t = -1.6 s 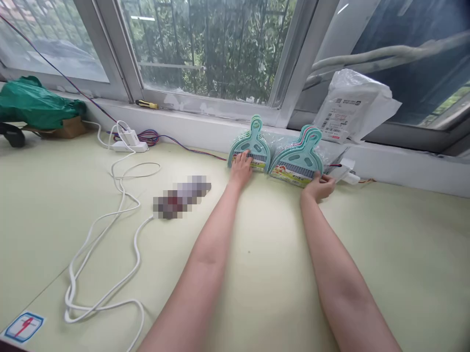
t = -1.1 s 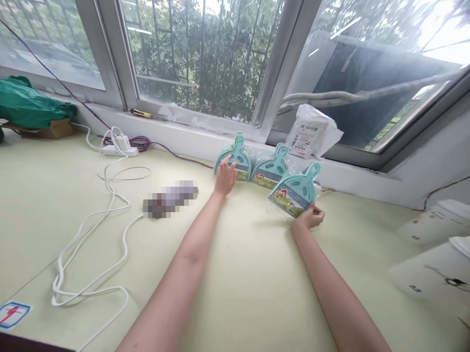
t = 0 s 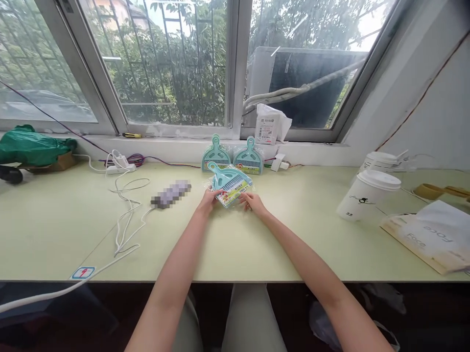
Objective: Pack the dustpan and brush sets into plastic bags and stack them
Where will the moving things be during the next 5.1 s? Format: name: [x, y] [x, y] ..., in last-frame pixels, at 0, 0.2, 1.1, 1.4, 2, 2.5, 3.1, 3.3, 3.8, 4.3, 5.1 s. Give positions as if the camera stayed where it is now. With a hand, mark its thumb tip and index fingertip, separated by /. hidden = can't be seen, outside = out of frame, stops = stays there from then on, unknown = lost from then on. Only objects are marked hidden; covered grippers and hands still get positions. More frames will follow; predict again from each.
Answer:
teal plastic dustpan: [229, 183] [231, 183] [235, 187] [246, 180] [235, 187] [222, 185] [246, 197] [244, 200] [225, 198] [230, 201] [252, 209]
teal hand brush with blue bristles: [228, 182] [229, 181] [233, 186] [245, 178] [233, 185] [222, 185] [246, 195] [248, 195] [267, 204] [269, 208] [251, 210]
colorful paper label: [235, 193] [238, 191] [244, 194] [255, 186] [243, 190] [273, 187] [278, 192] stops
clear plastic bag: [231, 186] [232, 186] [229, 190] [168, 182] [140, 191] stops
left hand: [224, 190]/[221, 184] [228, 190]/[224, 182] [212, 182]/[216, 181] [165, 188]/[161, 182] [225, 184]/[229, 188] [208, 182]/[209, 179] [238, 189]/[242, 184] [241, 189]/[244, 182] [210, 192]/[210, 194] [215, 194]/[213, 197] [227, 200]/[237, 198]
right hand: [240, 193]/[240, 199] [246, 192]/[246, 191] [246, 191]/[249, 187] [256, 187]/[259, 185] [245, 193]/[245, 191] [266, 187]/[262, 188] [255, 184]/[253, 189] [257, 184]/[256, 189] [263, 188]/[262, 192] [262, 200]/[265, 199] [244, 202]/[247, 202]

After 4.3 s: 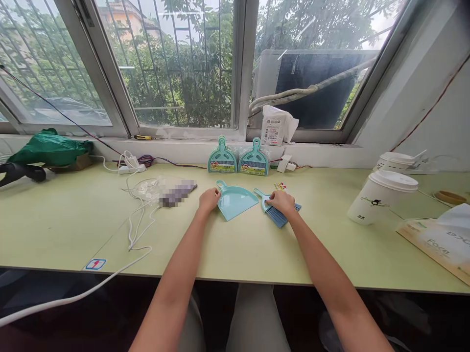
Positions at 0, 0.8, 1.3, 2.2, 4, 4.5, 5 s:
teal plastic dustpan: [236, 200] [257, 209] [259, 208] [242, 192] [243, 187] [245, 188] [247, 189]
teal hand brush with blue bristles: [275, 208] [257, 211] [258, 211] [242, 191] [242, 185] stops
colorful paper label: [281, 187] [281, 187] [281, 187] [282, 188] [252, 189] stops
left hand: [221, 194]/[219, 197] [232, 200]/[242, 198] [236, 202]/[241, 203] [237, 192]/[233, 188] [242, 197]/[238, 186] [234, 184]/[237, 187] [189, 187]/[184, 183]
right hand: [268, 201]/[271, 199] [249, 202]/[253, 203] [250, 204]/[251, 203] [283, 195]/[278, 187] [246, 194]/[245, 186] [252, 193]/[254, 190] [255, 193]/[257, 189]

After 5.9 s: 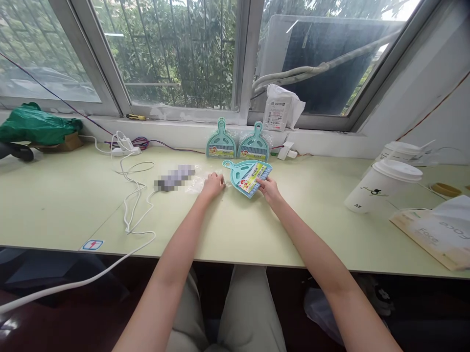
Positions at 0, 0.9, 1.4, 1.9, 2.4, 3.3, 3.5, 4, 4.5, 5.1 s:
teal plastic dustpan: [248, 177] [243, 182] [241, 182] [243, 178] [249, 179] [246, 166] [250, 164] [252, 161] stops
teal hand brush with blue bristles: [245, 175] [240, 181] [239, 181] [240, 178] [247, 177] [244, 164] [247, 161] [251, 158] stops
clear plastic bag: [201, 182] [207, 173] [206, 173] [217, 170] [211, 169] [228, 151] [232, 150] [239, 149] [242, 149] [247, 153]
left hand: [222, 184]/[222, 183] [215, 184]/[221, 183] [210, 182]/[215, 170] [221, 177]/[230, 166] [214, 177]/[223, 167] [231, 163]/[226, 157] [239, 168]/[238, 161] [245, 171]/[247, 167] [250, 175]/[245, 167] [249, 179]/[245, 166]
right hand: [256, 179]/[258, 175] [253, 183]/[254, 179] [252, 182]/[252, 177] [249, 181]/[251, 176] [257, 180]/[258, 176] [254, 175]/[255, 172] [257, 173]/[259, 171] [258, 172]/[260, 170] [258, 172]/[261, 170] [268, 171]/[268, 170]

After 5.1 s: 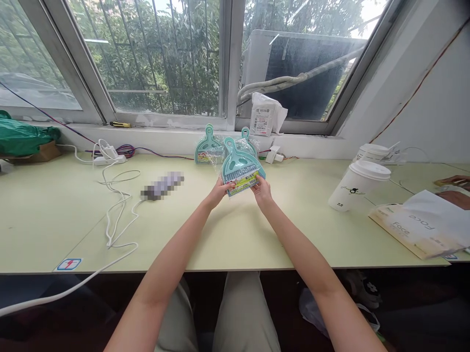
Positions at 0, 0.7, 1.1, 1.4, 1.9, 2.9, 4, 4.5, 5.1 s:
clear plastic bag: [231, 160] [230, 160] [230, 161] [230, 160] [233, 162] [235, 166] [236, 172] stops
right hand: [256, 176]/[256, 175] [247, 177]/[252, 175] [248, 175]/[251, 174] [250, 175]/[252, 174] [249, 175]/[250, 173] [247, 175]/[248, 172] [242, 179]/[247, 175] [248, 177]/[253, 172] [248, 177]/[251, 174]

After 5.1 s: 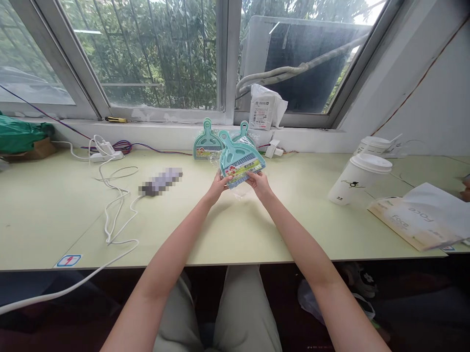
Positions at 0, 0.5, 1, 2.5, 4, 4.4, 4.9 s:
teal plastic dustpan: [240, 161] [240, 161] [239, 162] [238, 162] [229, 172] [229, 171] [225, 172]
teal hand brush with blue bristles: [239, 159] [238, 159] [237, 160] [237, 160] [229, 169] [228, 168] [225, 169]
colorful paper label: [243, 169] [243, 170] [242, 171] [241, 172] [231, 179] stops
clear plastic bag: [238, 165] [238, 165] [237, 166] [237, 168] [228, 174] stops
left hand: [234, 177]/[230, 168] [233, 177]/[228, 168] [234, 177]/[228, 167] [233, 179]/[230, 171] [221, 182]/[222, 177] stops

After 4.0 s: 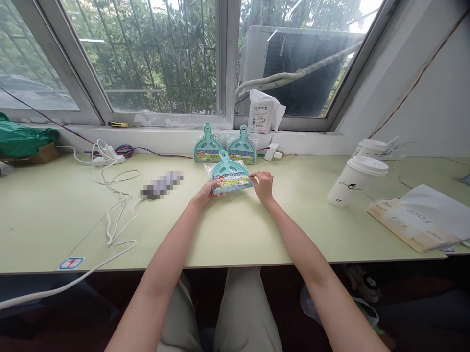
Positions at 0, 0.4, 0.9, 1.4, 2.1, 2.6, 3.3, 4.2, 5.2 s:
teal plastic dustpan: [229, 175] [229, 174] [226, 175] [233, 175] [236, 168] [232, 167] [238, 166] [229, 168] [207, 148]
teal hand brush with blue bristles: [229, 172] [229, 171] [225, 172] [232, 172] [236, 166] [232, 164] [238, 163] [229, 165] [206, 146]
colorful paper label: [231, 182] [231, 181] [227, 181] [233, 184] [236, 179] [231, 178] [237, 177] [227, 179] [207, 157]
clear plastic bag: [228, 177] [228, 176] [225, 176] [231, 176] [236, 170] [232, 169] [238, 168] [229, 169] [207, 149]
left hand: [222, 185]/[222, 180] [221, 184]/[223, 181] [219, 184]/[221, 181] [224, 187]/[225, 181] [226, 178]/[222, 173] [217, 172]/[215, 175] [226, 182]/[223, 178] [211, 178]/[212, 177] [194, 161]/[189, 155]
right hand: [251, 176]/[249, 178] [251, 175]/[248, 173] [247, 177]/[244, 178] [248, 179]/[250, 170] [249, 177]/[252, 173] [240, 181]/[247, 171] [247, 179]/[252, 172] [239, 177]/[243, 174] [222, 157]/[222, 145]

